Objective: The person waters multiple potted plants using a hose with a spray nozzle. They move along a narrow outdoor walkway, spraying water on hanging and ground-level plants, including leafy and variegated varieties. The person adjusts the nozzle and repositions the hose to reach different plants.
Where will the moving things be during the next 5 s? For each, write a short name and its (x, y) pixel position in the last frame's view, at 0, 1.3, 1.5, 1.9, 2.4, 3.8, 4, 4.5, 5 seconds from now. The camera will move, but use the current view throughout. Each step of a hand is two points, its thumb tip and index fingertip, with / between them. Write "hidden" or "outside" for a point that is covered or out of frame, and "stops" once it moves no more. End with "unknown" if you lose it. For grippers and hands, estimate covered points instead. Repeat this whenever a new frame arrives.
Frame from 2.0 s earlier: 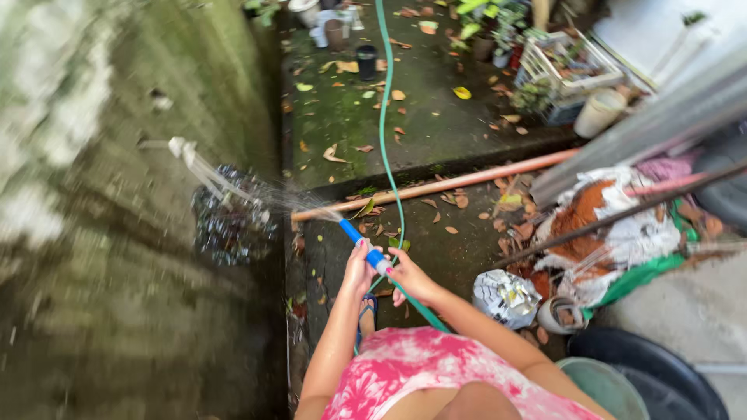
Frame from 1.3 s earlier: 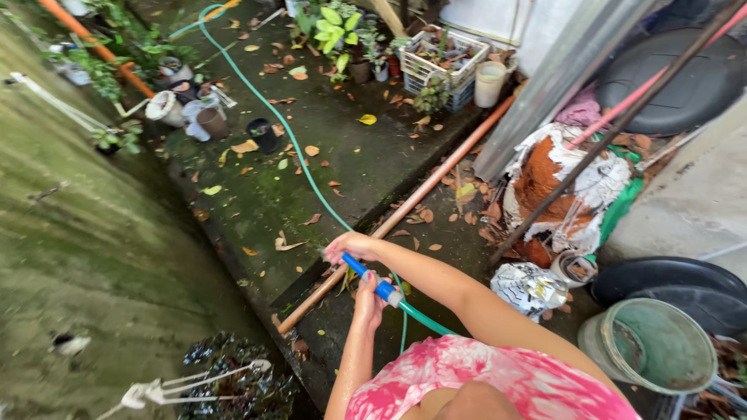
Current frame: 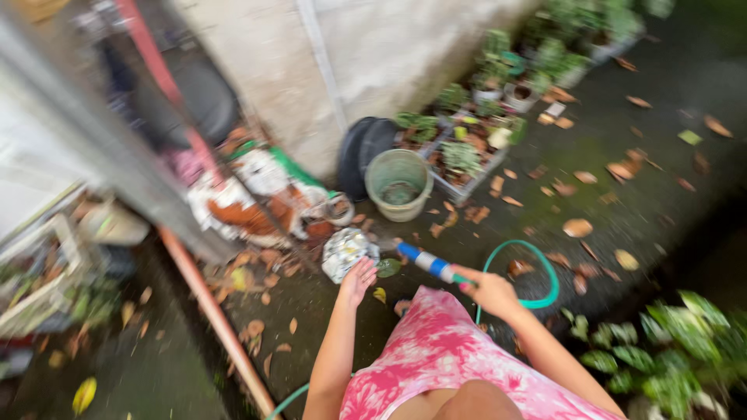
green garden hose with blue and white spray nozzle: (430, 264) (686, 72) (711, 26) outside outside outside outside outside outside
left hand: (362, 254)/(368, 250) (552, 110)/(551, 112) (569, 72)/(569, 76) (606, 19)/(607, 25) outside outside outside outside outside
right hand: (463, 290)/(455, 268) (692, 109)/(705, 93) (718, 61)/(729, 48) (738, 22)/outside outside outside outside outside outside

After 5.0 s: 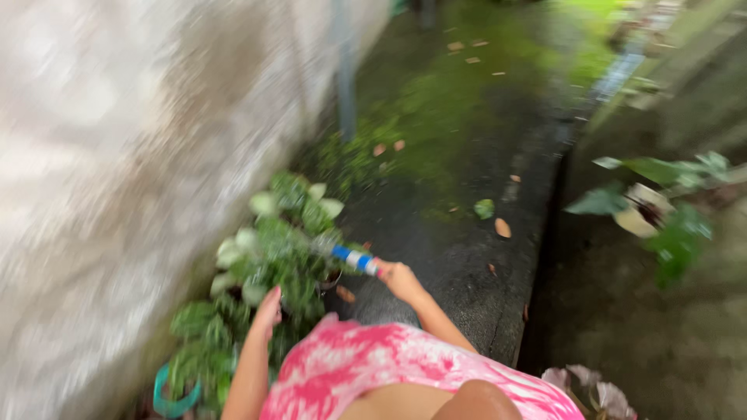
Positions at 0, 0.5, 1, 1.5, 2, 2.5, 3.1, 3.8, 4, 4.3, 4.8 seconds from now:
green garden hose with blue and white spray nozzle: (357, 260) (353, 253) (351, 266) (337, 297) (343, 292) (346, 292) (345, 296) (348, 290) stops
left hand: (281, 282)/(281, 282) (269, 314)/(268, 312) (274, 316)/(273, 313) (308, 287)/(318, 288) (314, 271)/(323, 273) (318, 273)/(327, 269) (329, 274)/(332, 281) (325, 271)/(332, 270) (327, 270)/(333, 271) (328, 269)/(332, 277) (331, 268)/(337, 276)
right hand: (379, 272)/(374, 260) (379, 259)/(374, 249) (368, 274)/(359, 262) (370, 307)/(359, 293) (373, 309)/(367, 301) (377, 305)/(375, 306) (377, 309)/(378, 305) (379, 303)/(378, 307) (380, 303)/(379, 303) (378, 304)/(378, 302) (383, 299)/(383, 297)

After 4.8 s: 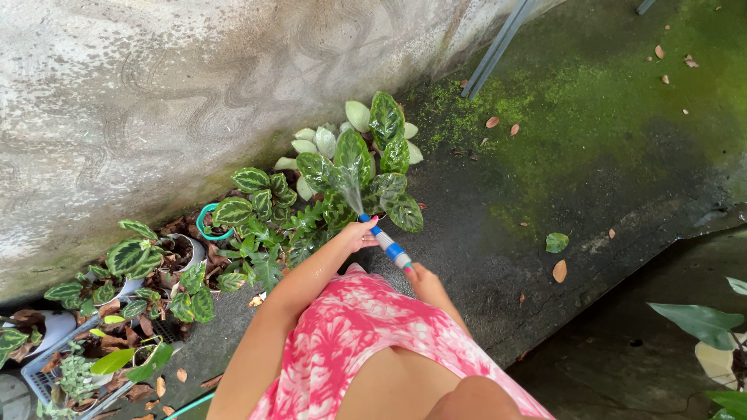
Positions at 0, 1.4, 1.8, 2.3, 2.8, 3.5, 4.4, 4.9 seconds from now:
green garden hose with blue and white spray nozzle: (386, 241) (369, 255) (361, 254) (385, 252) (446, 233) (466, 159) (445, 160) (448, 164)
left hand: (382, 214)/(383, 223) (283, 231)/(292, 232) (260, 245)/(268, 247) (263, 237)/(274, 239) (314, 202)/(321, 204) (379, 170)/(371, 175) (370, 177)/(365, 183) (369, 194)/(364, 197)
right hand: (410, 270)/(411, 268) (384, 272)/(389, 278) (374, 275)/(379, 282) (396, 271)/(399, 281) (455, 246)/(454, 253) (481, 169)/(480, 179) (456, 161)/(457, 173) (460, 169)/(460, 179)

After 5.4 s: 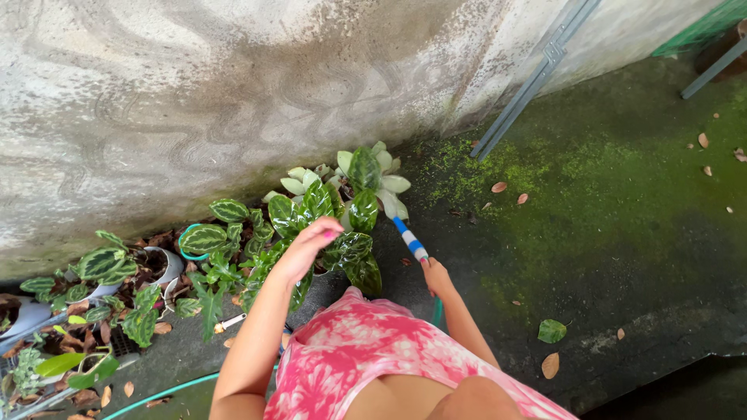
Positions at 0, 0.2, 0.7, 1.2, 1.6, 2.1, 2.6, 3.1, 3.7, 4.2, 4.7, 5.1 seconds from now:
green garden hose with blue and white spray nozzle: (411, 240) (412, 256) (421, 264) (423, 240) (408, 243) (372, 244) (360, 246) (383, 271) (388, 299) (324, 332) (234, 352) (237, 325)
left hand: (334, 237)/(343, 232) (338, 339)/(365, 332) outside/(383, 418) (347, 253)/(356, 232) (328, 255)/(325, 245) (314, 262)/(309, 255) (306, 268)/(302, 261) (310, 272)/(306, 265) (305, 287)/(302, 283) (261, 322)/(262, 314) (175, 388)/(184, 374) (140, 384)/(150, 372)
right hand: (422, 260)/(423, 268) (429, 272)/(430, 281) (433, 282)/(435, 290) (432, 258)/(434, 268) (420, 258)/(421, 267) (387, 256)/(392, 264) (376, 255)/(381, 263) (389, 274)/(395, 287) (374, 299)/(381, 306) (320, 339)/(329, 335) (242, 368)/(256, 367) (245, 336)/(260, 337)

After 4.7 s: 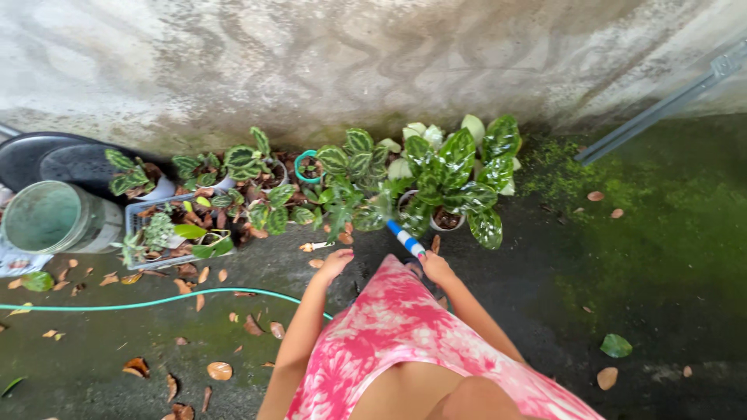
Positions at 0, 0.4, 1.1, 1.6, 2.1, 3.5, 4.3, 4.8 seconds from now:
green garden hose with blue and white spray nozzle: (406, 238) (403, 221) (390, 176) (374, 125) (336, 100) (368, 133) (383, 140) (408, 159)
left hand: (360, 250)/(361, 244) (334, 238)/(335, 233) (328, 202)/(329, 197) (343, 166)/(358, 175) (290, 144)/(287, 161) (344, 160)/(337, 173) (347, 167)/(339, 174) (361, 183)/(352, 186)
right hand: (414, 251)/(419, 258) (413, 230)/(418, 237) (399, 183)/(405, 192) (373, 117)/(369, 119) (336, 129)/(343, 91) (364, 139)/(371, 131) (380, 145)/(389, 141) (397, 163)/(408, 159)

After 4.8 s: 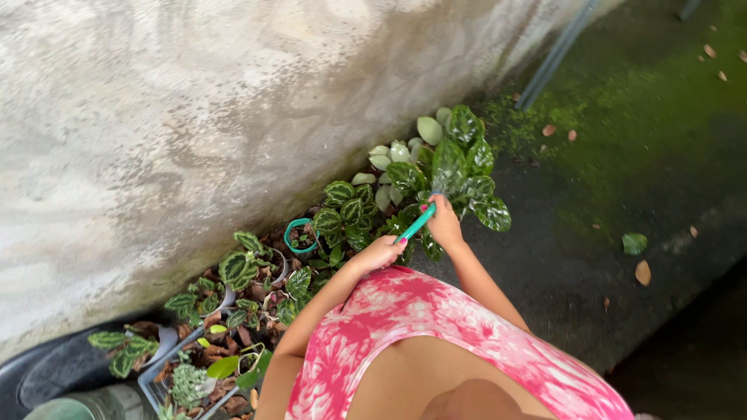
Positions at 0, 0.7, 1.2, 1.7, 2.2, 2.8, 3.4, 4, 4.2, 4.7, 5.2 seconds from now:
green garden hose with blue and white spray nozzle: (434, 201) (440, 207) (415, 218) (407, 238) (436, 251) (489, 243) (478, 251) (543, 229) (551, 226) (545, 221) (541, 222)
left hand: (405, 245)/(398, 252) (405, 254)/(397, 263) (392, 263)/(386, 273) (390, 283)/(383, 294) (431, 286)/(424, 299) (505, 296)/(497, 311) (504, 280)/(498, 296) (526, 289)/(514, 298) (535, 290)/(521, 297) stops
right hand: (424, 209)/(432, 200) (431, 222)/(434, 208) (411, 233)/(411, 218) (405, 253)/(403, 237) (435, 259)/(435, 252) (496, 253)/(496, 250) (489, 249)/(487, 249) (539, 245)/(545, 242) (548, 248)/(553, 243) (545, 246)/(549, 239) (541, 246)/(545, 239)

